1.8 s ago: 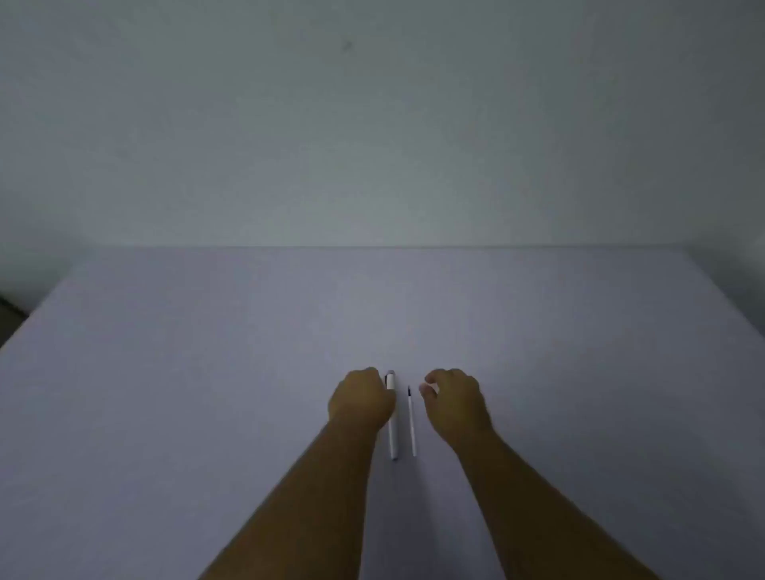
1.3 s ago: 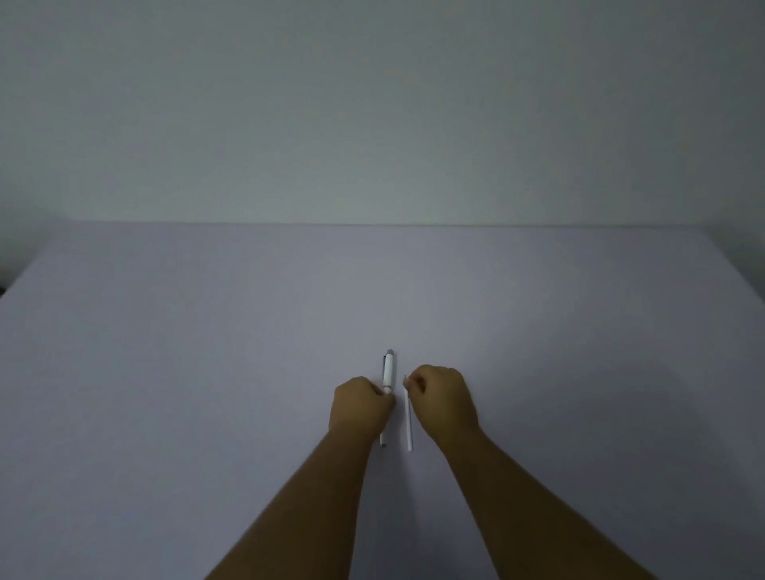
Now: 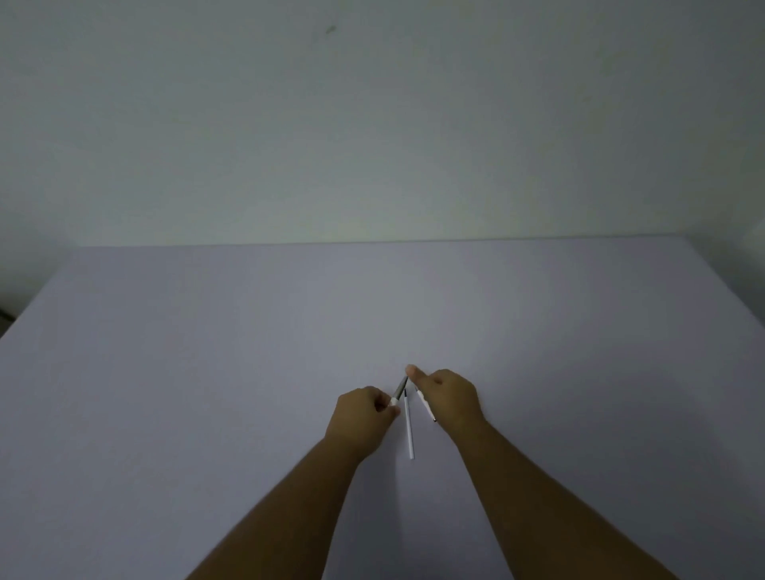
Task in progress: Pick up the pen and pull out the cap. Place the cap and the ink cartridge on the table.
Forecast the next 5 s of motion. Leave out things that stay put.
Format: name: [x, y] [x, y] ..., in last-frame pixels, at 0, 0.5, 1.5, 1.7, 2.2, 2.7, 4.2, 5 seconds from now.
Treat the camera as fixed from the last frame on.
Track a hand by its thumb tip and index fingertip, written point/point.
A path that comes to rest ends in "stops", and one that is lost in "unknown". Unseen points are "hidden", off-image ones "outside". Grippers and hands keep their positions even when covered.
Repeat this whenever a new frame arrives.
white pen barrel: [391, 407] [394, 400] [400, 403] [398, 405] [399, 404] [398, 406] [397, 418] [403, 423]
silver pen tip section: [402, 386] [405, 385] [413, 387] [415, 387] [414, 387] [409, 392] [448, 394] [441, 419]
left hand: [394, 399]/[389, 405] [393, 392]/[391, 397] [401, 392]/[397, 396] [400, 396]/[396, 400] [399, 394]/[395, 401] [398, 397]/[393, 402] [397, 410]/[399, 406] [404, 416]/[406, 412]
right hand: [410, 366]/[423, 393] [403, 369]/[404, 387] [404, 379]/[410, 393] [407, 387]/[406, 385] [411, 386]/[409, 386] [405, 379]/[409, 391] [449, 397]/[442, 393] [449, 409]/[443, 411]

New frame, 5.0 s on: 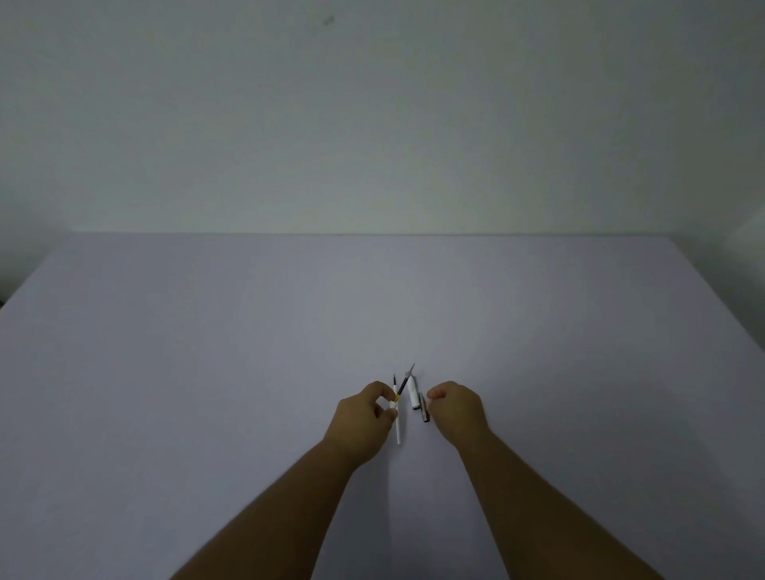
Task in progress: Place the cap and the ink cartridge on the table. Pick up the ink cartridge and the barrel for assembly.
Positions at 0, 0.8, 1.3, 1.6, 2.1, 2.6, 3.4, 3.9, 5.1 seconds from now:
white pen barrel: [391, 408] [386, 408] [385, 404] [380, 399] [361, 406] [380, 411] [393, 411] [390, 409] [392, 416]
silver pen tip section: [424, 408] [424, 408] [424, 408] [424, 408] [424, 408] [424, 408] [424, 408] [424, 408] [418, 363]
clear ink cartridge with black and yellow end: [403, 385] [445, 408] [439, 411] stops
white ink cartridge: [397, 410] [397, 410] [397, 410] [397, 410] [389, 408] [401, 369] [415, 381] [396, 391] [402, 396]
left hand: [392, 402]/[394, 398] [386, 408]/[387, 400] [386, 404]/[383, 401] [383, 397]/[380, 393] [364, 403]/[361, 398] [385, 413]/[382, 410] [398, 412]/[393, 408] [394, 410]/[391, 403] [399, 415]/[398, 397]
right hand: [437, 397]/[431, 398] [446, 392]/[449, 408] [446, 391]/[452, 408] [445, 387]/[447, 406] [400, 410]/[399, 408] [403, 370]/[399, 381] [413, 363]/[411, 373] [436, 379]/[436, 391] [417, 360]/[419, 362]

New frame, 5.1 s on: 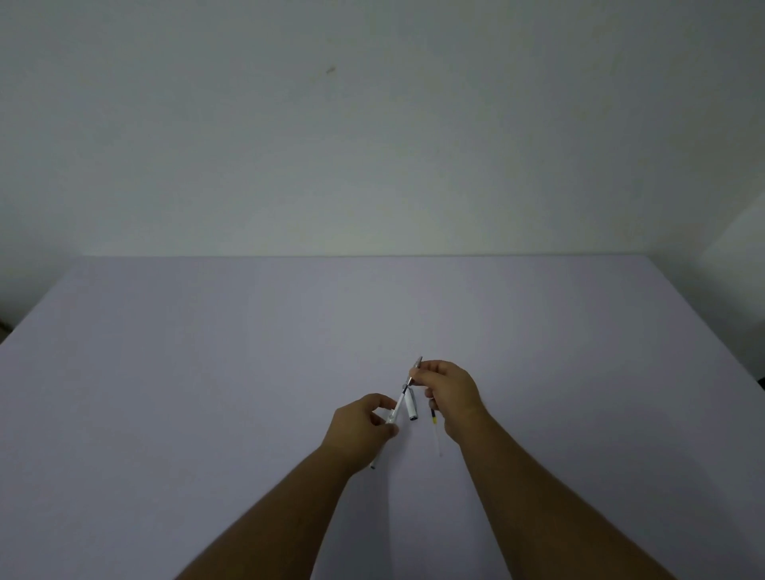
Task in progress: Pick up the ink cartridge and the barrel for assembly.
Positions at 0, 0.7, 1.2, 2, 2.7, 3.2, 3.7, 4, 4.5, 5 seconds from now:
white pen barrel: [390, 423] [389, 412] [392, 404] [392, 401] [396, 394] [398, 391] [398, 389] [398, 390] [396, 395] [380, 406]
silver pen tip section: [414, 372] [398, 386] [402, 382] [403, 381] [403, 377] [407, 371] [409, 369] [408, 371] [404, 376] [387, 379]
left hand: [397, 422]/[395, 405] [394, 413]/[389, 409] [397, 405]/[393, 405] [399, 402]/[394, 402] [401, 395]/[397, 393] [404, 392]/[399, 393] [404, 390]/[399, 390] [403, 393]/[398, 393] [403, 396]/[396, 396] [391, 403]/[384, 403]
right hand: [413, 370]/[414, 372] [391, 384]/[393, 385] [389, 378]/[396, 383] [388, 362]/[401, 384] [393, 358]/[397, 372] [398, 363]/[407, 374] [403, 364]/[401, 364] [400, 367]/[399, 369] [398, 369]/[398, 372] [405, 393]/[416, 391]

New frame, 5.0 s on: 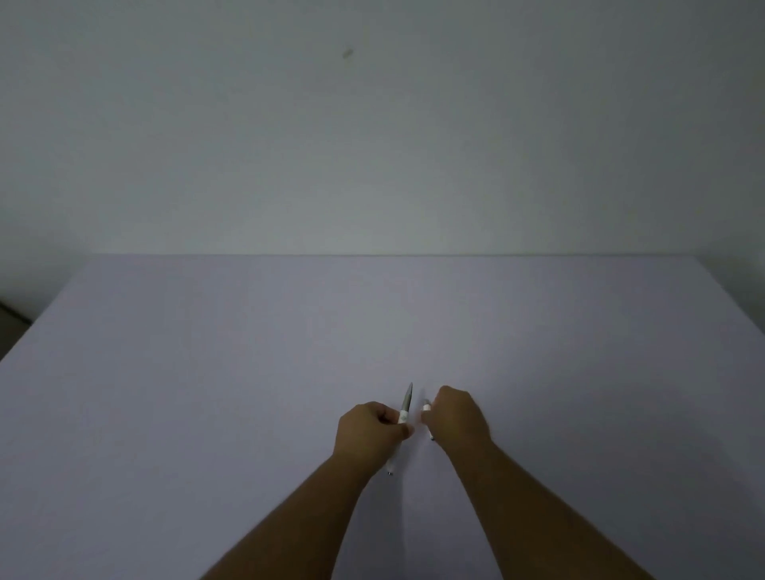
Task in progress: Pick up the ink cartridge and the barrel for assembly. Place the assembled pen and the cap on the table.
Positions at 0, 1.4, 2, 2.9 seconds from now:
white pen barrel: [400, 428] [415, 441] [407, 450] [409, 451]
white pen cap with clip: [428, 417] [424, 392] [410, 410] [408, 409]
clear ink cartridge with black and yellow end: hidden hidden [457, 428] [439, 439]
left hand: [411, 425]/[404, 425] [427, 429]/[419, 430] [416, 438]/[408, 432] [416, 433]/[406, 440]
right hand: [426, 410]/[438, 407] [424, 389]/[420, 393] [459, 429]/[461, 422] [440, 428]/[438, 424]

